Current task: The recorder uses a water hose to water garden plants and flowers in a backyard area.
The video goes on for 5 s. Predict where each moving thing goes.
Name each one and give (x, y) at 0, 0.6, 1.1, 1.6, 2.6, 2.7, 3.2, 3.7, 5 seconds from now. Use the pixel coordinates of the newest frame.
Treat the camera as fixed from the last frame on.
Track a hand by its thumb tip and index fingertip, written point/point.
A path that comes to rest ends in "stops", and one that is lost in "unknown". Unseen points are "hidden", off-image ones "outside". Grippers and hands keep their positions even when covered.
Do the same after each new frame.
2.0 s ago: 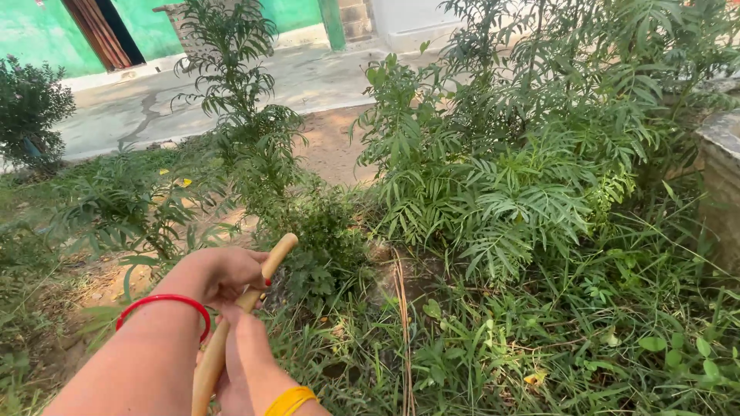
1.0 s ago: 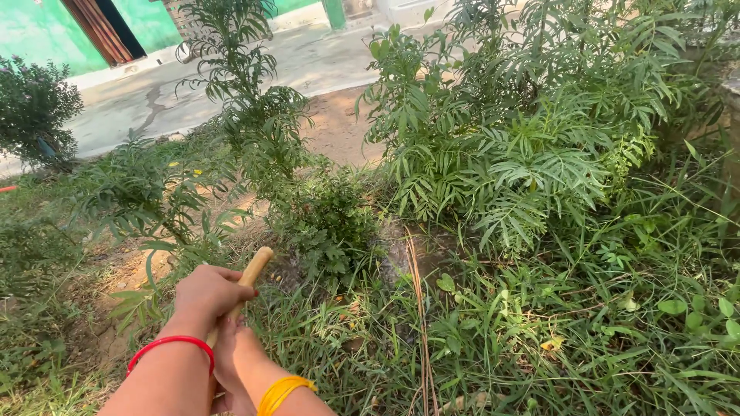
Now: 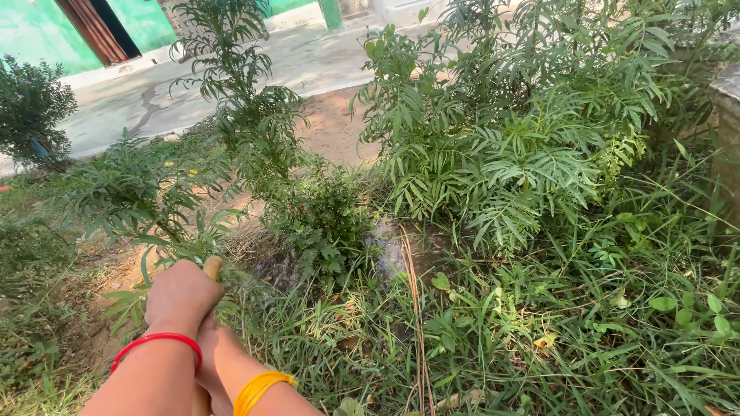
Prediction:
yellow water hose: (212, 270) (390, 258) (422, 255) (434, 250) (407, 263) (405, 265) (406, 276) stops
left hand: (222, 285)/(198, 286) (301, 175)/(308, 186) (331, 197)/(335, 203) (338, 217)/(339, 222) (335, 221)/(335, 226) (334, 217)/(336, 226) (357, 217)/(361, 226) (358, 217)/(360, 228) (383, 190)/(404, 208)
right hand: (191, 322)/(180, 353) (321, 230)/(334, 225) (352, 197)/(371, 227) (360, 219)/(392, 235) (348, 234)/(363, 253) (348, 234)/(366, 253) (361, 238)/(373, 252) (359, 240)/(370, 253) (393, 234)/(390, 231)

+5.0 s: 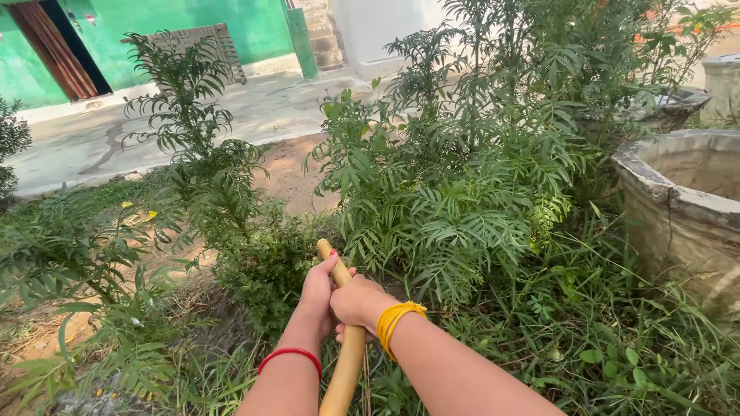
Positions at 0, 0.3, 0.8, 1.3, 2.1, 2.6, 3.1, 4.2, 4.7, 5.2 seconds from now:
yellow water hose: (353, 337) (352, 333) (341, 332) (320, 332) (291, 355) (290, 345) (311, 347) (328, 340) (339, 357) (336, 358)
left hand: (332, 253)/(353, 270) (341, 247)/(354, 266) (344, 264)/(340, 268) (313, 261)/(310, 262) (271, 271)/(272, 272) (281, 261)/(288, 265) (282, 258)/(293, 266) (292, 263)/(296, 273) (298, 266)/(297, 277) (299, 270)/(301, 279)
right hand: (339, 299)/(337, 296) (342, 297)/(339, 298) (330, 297)/(328, 296) (298, 300)/(318, 272) (266, 336)/(272, 276) (275, 314)/(291, 262) (288, 316)/(301, 275) (297, 292)/(298, 284) (295, 290)/(307, 289) (294, 286)/(306, 298)

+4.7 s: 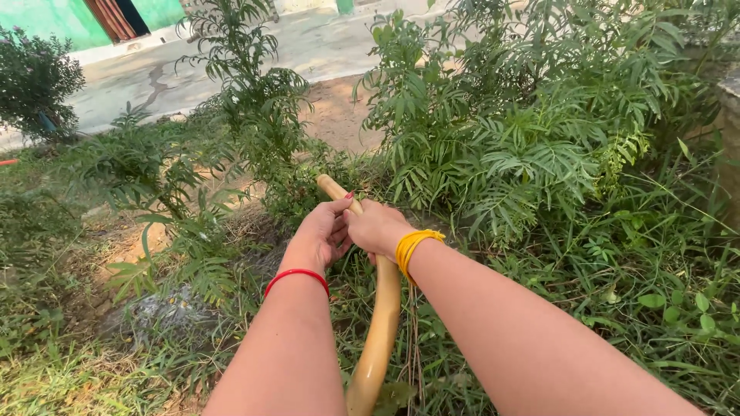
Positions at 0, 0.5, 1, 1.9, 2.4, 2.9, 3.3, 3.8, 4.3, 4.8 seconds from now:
yellow water hose: (387, 283) (385, 284) (385, 283) (384, 288) (385, 287) (386, 285) (384, 282) (385, 283) (386, 281) (484, 271)
left hand: (348, 195)/(347, 206) (349, 198)/(351, 208) (349, 201)/(350, 209) (352, 204)/(352, 212) (351, 205)/(352, 212) (351, 204)/(352, 212) (351, 204)/(351, 212) (352, 205)/(353, 212) (354, 206)/(355, 216) (360, 272)/(372, 260)
right hand: (348, 215)/(358, 217) (346, 211)/(357, 225) (346, 216)/(359, 226) (348, 217)/(360, 229) (348, 219)/(359, 226) (348, 221)/(359, 229) (348, 221)/(359, 225) (347, 221)/(361, 227) (350, 220)/(362, 229) (426, 206)/(421, 212)

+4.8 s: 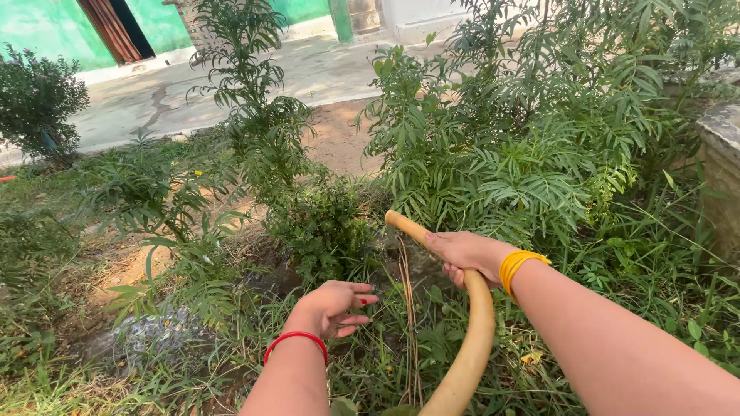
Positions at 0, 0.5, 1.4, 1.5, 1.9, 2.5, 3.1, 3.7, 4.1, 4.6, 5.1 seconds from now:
yellow water hose: (480, 300) (433, 300) (417, 291) (416, 293) (415, 296) (397, 293) (405, 297) (401, 296) stops
left hand: (357, 299)/(370, 287) (364, 271)/(370, 258) (362, 230)/(375, 230) (364, 232)/(371, 226) (369, 238)/(372, 236) (353, 237)/(352, 225) (358, 240)/(355, 234) (350, 242)/(351, 231) (349, 241)/(350, 232) (349, 242)/(352, 233) (353, 252)/(358, 244)
right hand: (423, 235)/(418, 240) (377, 244)/(369, 249) (344, 236)/(361, 232) (345, 241)/(385, 222) (346, 246)/(371, 238) (345, 249)/(372, 226) (350, 249)/(361, 243) (348, 246)/(345, 253) (346, 245)/(344, 251) (346, 247)/(346, 254) (351, 254)/(352, 265)

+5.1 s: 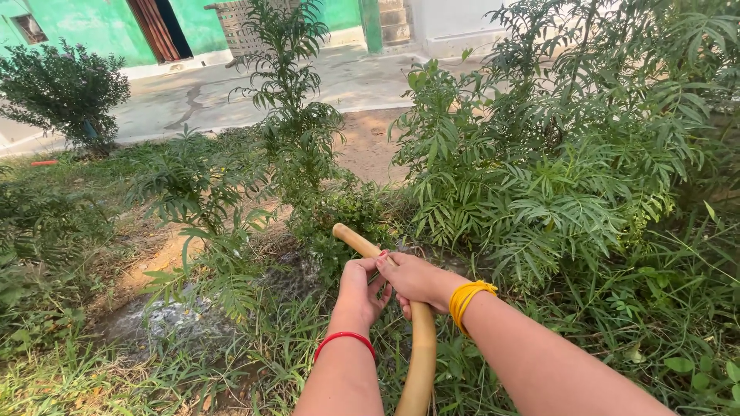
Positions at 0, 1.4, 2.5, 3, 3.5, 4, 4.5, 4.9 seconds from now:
yellow water hose: (422, 312) (176, 142) outside (209, 202) (109, 203) (169, 226) (138, 214) (118, 220)
right hand: (377, 262)/(377, 273) (181, 169)/(205, 154) outside (227, 219)/(226, 219) (117, 191)/(127, 191) (165, 219)/(171, 228) (128, 222)/(136, 232) (122, 219)/(124, 230)

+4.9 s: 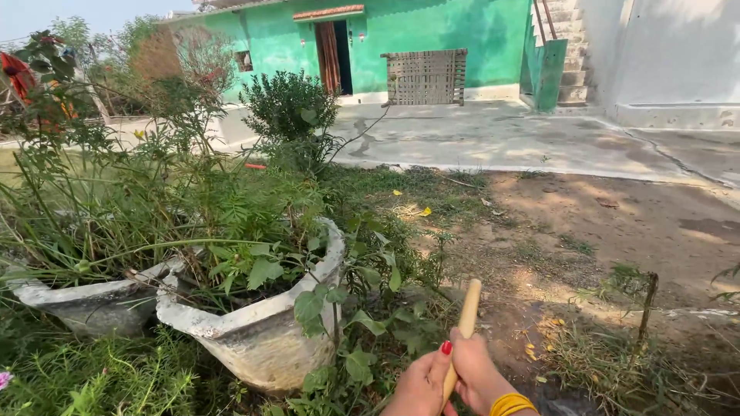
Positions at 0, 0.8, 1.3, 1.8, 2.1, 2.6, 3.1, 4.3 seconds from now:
yellow water hose: (461, 335) (378, 390) (412, 364) (339, 406) outside outside outside (364, 397)
left hand: (447, 350)/(457, 365) (356, 411)/outside outside/(375, 367) outside/(332, 410) outside/(332, 407) outside/(333, 409) outside outside
right hand: (454, 329)/(449, 340) (386, 352)/(411, 357) (381, 367)/(397, 358) (365, 413)/(359, 396) outside/(348, 409) outside outside/(353, 404) outside/(351, 400)

